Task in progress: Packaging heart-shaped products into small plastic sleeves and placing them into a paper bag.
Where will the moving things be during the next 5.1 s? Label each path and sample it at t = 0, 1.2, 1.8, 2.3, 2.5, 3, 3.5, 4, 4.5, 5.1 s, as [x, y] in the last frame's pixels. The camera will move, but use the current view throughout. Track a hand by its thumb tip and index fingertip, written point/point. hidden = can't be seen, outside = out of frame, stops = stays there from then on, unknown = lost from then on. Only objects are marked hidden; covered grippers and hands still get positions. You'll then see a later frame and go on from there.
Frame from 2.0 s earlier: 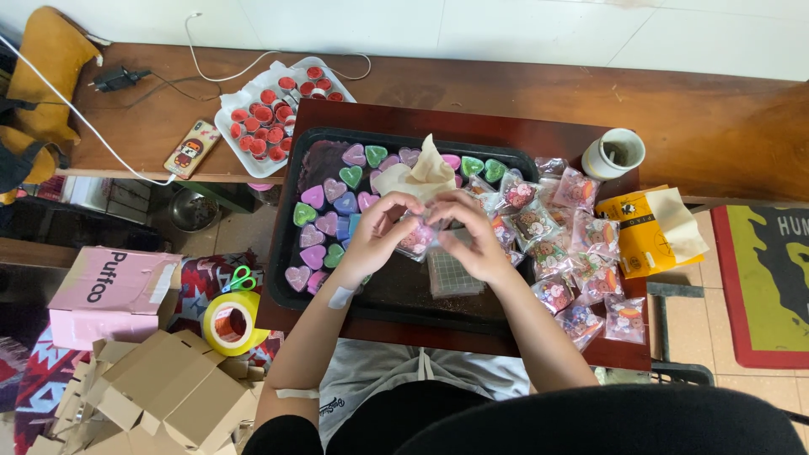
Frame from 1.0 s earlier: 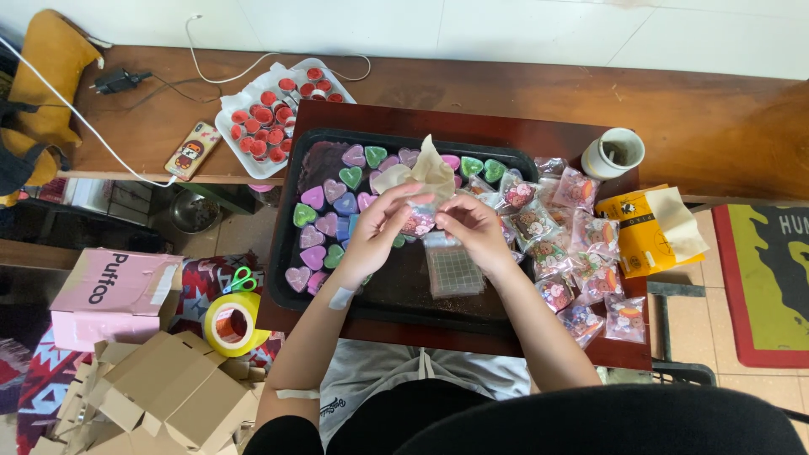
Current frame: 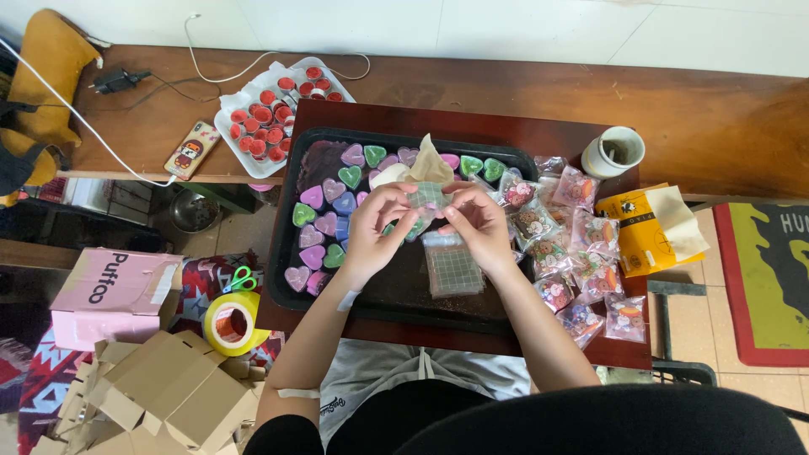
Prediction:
green grid sleeve with heart inside: [427, 202] [429, 195] [429, 198] [427, 202] [431, 206] [432, 209] [539, 186] [515, 192] stops
left hand: [415, 213]/[411, 202] [411, 215]/[405, 218] [411, 219]/[402, 203] [414, 219]/[410, 189] [414, 221]/[409, 195] [412, 222]/[405, 217] [410, 206]/[410, 199] [418, 212]/[415, 206] [418, 223]/[407, 203] [417, 248]/[412, 212]
right hand: [447, 211]/[450, 206] [451, 210]/[452, 214] [452, 214]/[462, 209] [447, 217]/[450, 203] [452, 215]/[449, 206] [454, 217]/[447, 209] [567, 193]/[575, 190] [521, 249]/[525, 245] [450, 287]/[452, 269] [445, 291]/[441, 262]

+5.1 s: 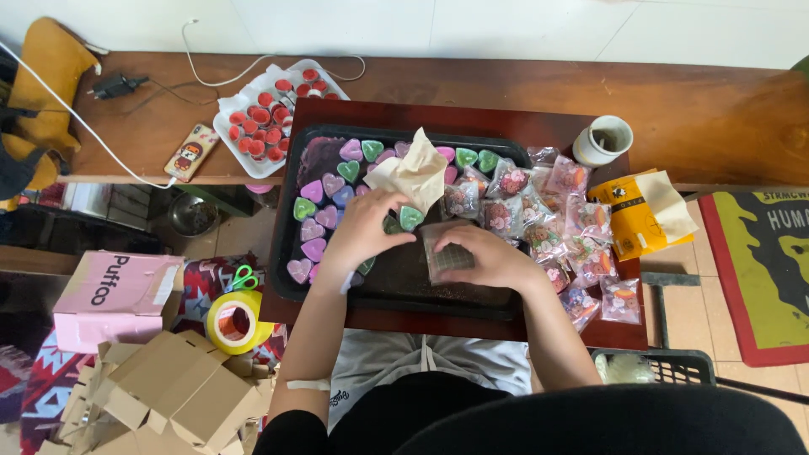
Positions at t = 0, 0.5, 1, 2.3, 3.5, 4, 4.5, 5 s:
beige wiping cloth: [412, 173] [412, 173] [412, 173] [413, 164] [431, 185] stops
green heart candle: [392, 226] [389, 233] [394, 241] [394, 190] [405, 205] stops
green grid plastic sleeve: [449, 253] [443, 232] [443, 229] [446, 258] stops
left hand: [413, 241]/[408, 205] [389, 250]/[387, 222] [393, 260]/[389, 232] [395, 201]/[388, 169] [399, 217]/[405, 181] [409, 219]/[402, 180] stops
right hand: [442, 281]/[437, 253] [449, 234]/[448, 229] [458, 217]/[459, 210] [432, 180]/[439, 158] [424, 209]/[418, 204] [423, 204]/[418, 190] [425, 197]/[419, 183] [426, 206]/[421, 185]

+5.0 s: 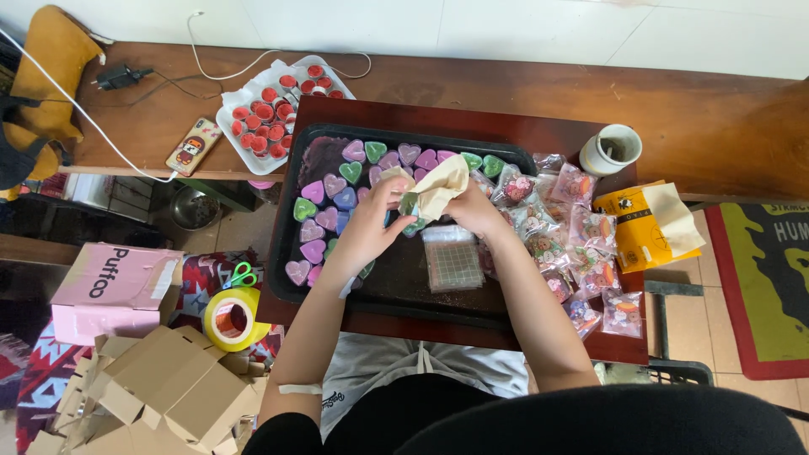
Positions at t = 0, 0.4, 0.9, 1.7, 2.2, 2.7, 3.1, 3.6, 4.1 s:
beige wiping cloth: [440, 187] [435, 186] [435, 191] [438, 165] stops
green heart candle: [408, 202] [405, 196] [402, 202] [411, 201] [433, 228] [446, 258] [444, 257] [418, 197] [418, 194]
green grid plastic sleeve: [453, 260] [453, 260] [453, 260] [454, 253] [463, 224] [468, 202] [511, 165] [468, 186] [441, 198]
left hand: [417, 218]/[405, 183] [411, 213]/[397, 182] [408, 218]/[403, 178] [421, 213]/[413, 179] [436, 245]/[440, 218] [452, 267]/[443, 241] [452, 266]/[441, 240] [424, 218]/[402, 174] [417, 208]/[396, 173]
right hand: [433, 206]/[428, 185] [429, 209]/[423, 185] [431, 209]/[423, 196] [457, 269]/[454, 254] [463, 220]/[464, 211] [472, 194]/[478, 186] [522, 162]/[527, 158] [477, 188]/[485, 180] [432, 236]/[432, 207]

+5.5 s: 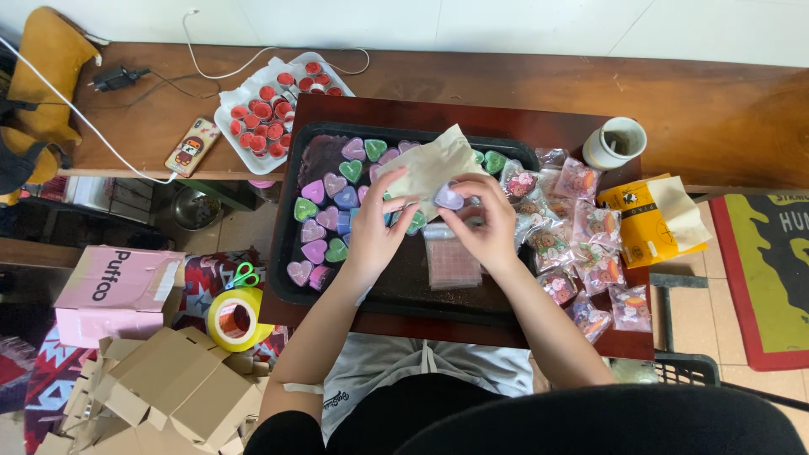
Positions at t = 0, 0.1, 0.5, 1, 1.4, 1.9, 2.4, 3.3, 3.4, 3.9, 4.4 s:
green heart candle: [447, 197] [447, 200] [438, 199] [434, 205] [432, 203] [430, 203] [429, 205] [433, 219] [433, 222] [436, 232] [434, 235]
green grid plastic sleeve: [423, 202] [424, 203] [422, 203] [426, 208] [427, 207] [424, 211] [427, 213] [433, 216] [433, 219] [436, 228] [434, 231]
left hand: [417, 207]/[397, 170] [417, 208]/[399, 173] [424, 214]/[401, 172] [423, 214]/[410, 173] [424, 215]/[410, 176] [417, 211]/[410, 178] [416, 211]/[413, 184] [411, 203]/[417, 195] [412, 205]/[415, 192] [416, 212]/[419, 201] [414, 213]/[420, 217]
right hand: [440, 210]/[452, 190] [440, 211]/[446, 192] [445, 209]/[446, 195] [446, 215]/[445, 208] [441, 213]/[444, 204] [444, 213]/[454, 198] [442, 212]/[446, 203] [454, 203]/[459, 194] [453, 204]/[459, 197] [457, 207]/[455, 200] [455, 211]/[455, 216]

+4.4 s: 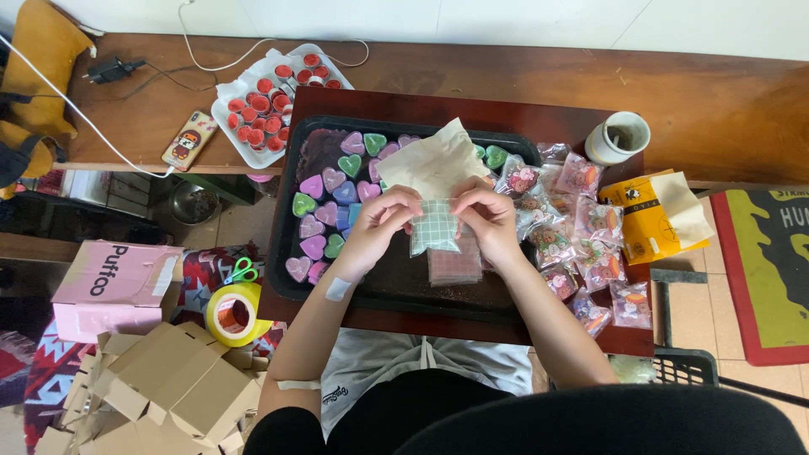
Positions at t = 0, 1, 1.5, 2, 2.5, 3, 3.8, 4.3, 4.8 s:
green grid plastic sleeve: [434, 227] [431, 214] [438, 206] [487, 177] [512, 180] [512, 180] hidden hidden hidden
left hand: [413, 209]/[419, 213] [412, 204]/[398, 162] [418, 207]/[406, 179] [413, 200]/[405, 189] [383, 202]/[399, 189] [396, 226]/[416, 201] [386, 219]/[367, 189] [384, 218]/[372, 196] [380, 203]/[356, 177]
right hand: [455, 207]/[454, 212] [447, 208]/[450, 197] [459, 200]/[474, 186] [496, 176]/[508, 175] [476, 205]/[476, 196] [440, 263]/[435, 228] [453, 199]/[461, 170] [449, 190]/[455, 166] [447, 192]/[451, 156]

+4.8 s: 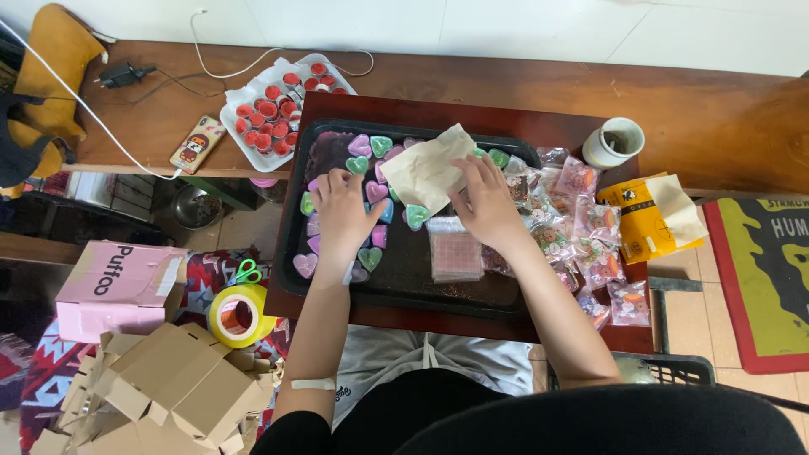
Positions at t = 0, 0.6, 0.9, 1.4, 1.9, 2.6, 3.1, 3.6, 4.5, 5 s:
beige wiping cloth: [429, 168] [423, 170] [423, 170] [432, 168] [435, 184] [433, 184] [438, 176] [445, 178] [443, 171] [447, 172]
pink heart candle: [375, 192] [377, 196] [375, 196] [417, 193] [434, 184] [430, 194] [433, 188] [437, 188] [442, 187] [436, 182]
left hand: [385, 205]/[361, 179] [386, 197]/[367, 189] [384, 200]/[373, 187] [408, 193]/[411, 181] [428, 191]/[440, 175] [426, 186]/[425, 176] [434, 196]/[434, 160] [441, 204]/[436, 165] stops
right hand: [451, 194]/[456, 160] [449, 171]/[464, 142] [456, 160]/[470, 135] [459, 168]/[456, 160] [432, 188]/[432, 168] [435, 190]/[427, 167] [442, 179]/[435, 163] [443, 181]/[437, 172] [444, 178]/[436, 166] [445, 184]/[434, 164]

